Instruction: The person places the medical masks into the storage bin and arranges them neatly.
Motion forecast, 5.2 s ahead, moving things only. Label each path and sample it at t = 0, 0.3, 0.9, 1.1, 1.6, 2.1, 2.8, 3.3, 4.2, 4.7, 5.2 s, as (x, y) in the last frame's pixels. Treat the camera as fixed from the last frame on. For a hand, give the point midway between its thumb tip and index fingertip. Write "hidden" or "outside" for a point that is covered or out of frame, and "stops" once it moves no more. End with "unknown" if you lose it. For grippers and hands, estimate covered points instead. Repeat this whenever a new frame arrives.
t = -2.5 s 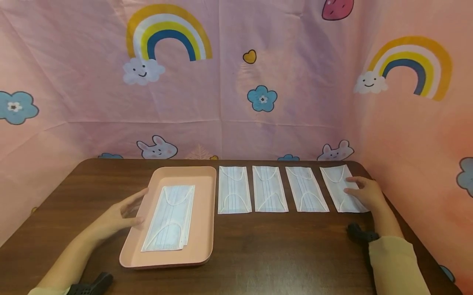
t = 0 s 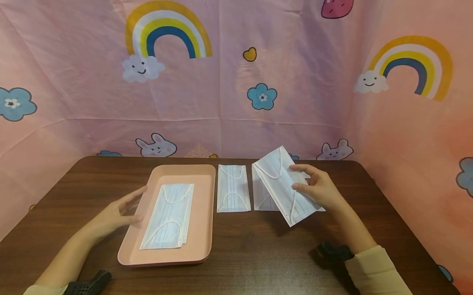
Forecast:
light blue medical mask: (287, 186) (278, 188) (248, 196) (238, 197) (213, 201) (193, 203) (175, 206) (168, 210) (168, 215) stops
right hand: (283, 178) (274, 180) (244, 185) (235, 187) (211, 190) (191, 193) (173, 195) (165, 197) (170, 209) (170, 212) (172, 205)

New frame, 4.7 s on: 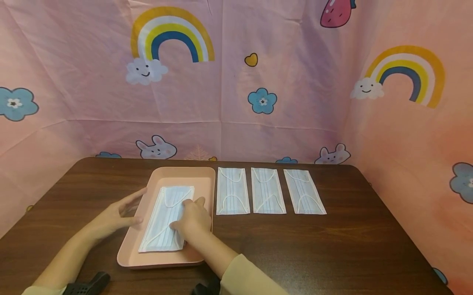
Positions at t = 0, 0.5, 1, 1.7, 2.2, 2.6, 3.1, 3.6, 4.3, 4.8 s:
right hand: (170, 214) (172, 207) (196, 200) (247, 189) (282, 184) (299, 182) (303, 183) (303, 185) (304, 186) (306, 180)

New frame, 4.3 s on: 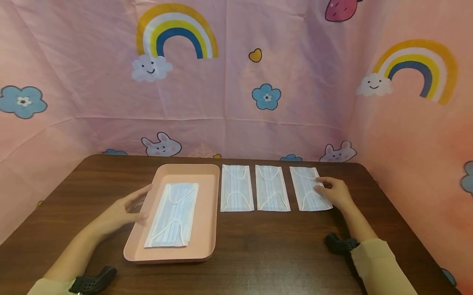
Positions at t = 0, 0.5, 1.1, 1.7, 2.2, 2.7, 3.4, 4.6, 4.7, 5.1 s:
light blue medical mask: (310, 188) (312, 183) (311, 174) (297, 170) (272, 174) (241, 173) (208, 182) (175, 202) (174, 203) (172, 209)
right hand: (309, 183) (311, 177) (311, 169) (296, 166) (273, 168) (243, 167) (209, 175) (176, 193) (176, 194) (174, 201)

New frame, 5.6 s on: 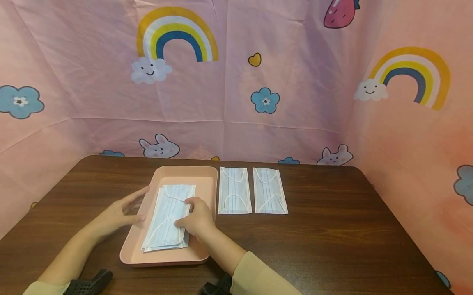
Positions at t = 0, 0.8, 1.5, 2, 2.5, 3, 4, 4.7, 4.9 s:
right hand: (173, 213) (172, 210) (188, 200) (222, 190) (253, 183) (270, 182) (270, 186) (270, 188) (273, 185)

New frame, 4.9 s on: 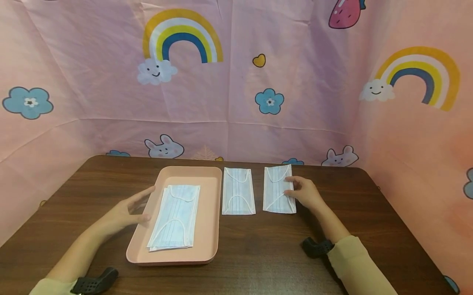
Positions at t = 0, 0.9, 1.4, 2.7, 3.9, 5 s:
light blue medical mask: (279, 189) (279, 186) (272, 185) (213, 202) (178, 206) (174, 215)
right hand: (277, 186) (279, 183) (272, 183) (216, 196) (180, 201) (175, 212)

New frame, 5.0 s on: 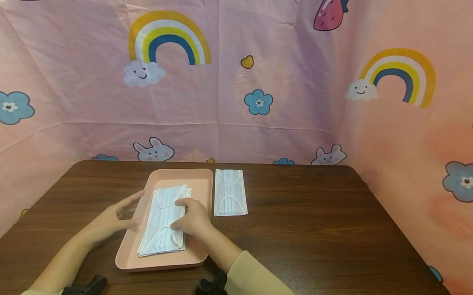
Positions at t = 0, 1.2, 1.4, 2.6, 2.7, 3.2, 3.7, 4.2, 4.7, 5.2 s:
right hand: (166, 215) (171, 203) (182, 196) (231, 183) (232, 183) (232, 186) (232, 186) (233, 186) (238, 185) (240, 185)

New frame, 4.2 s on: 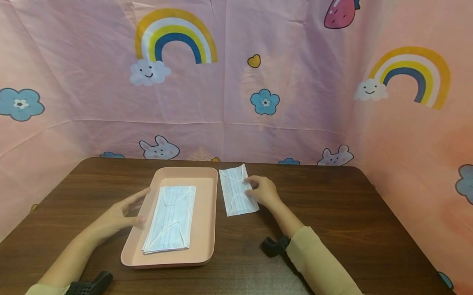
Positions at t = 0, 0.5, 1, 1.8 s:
light blue medical mask: (238, 190) (244, 192) (246, 191) (246, 184)
right hand: (238, 186) (243, 185) (245, 185) (247, 178)

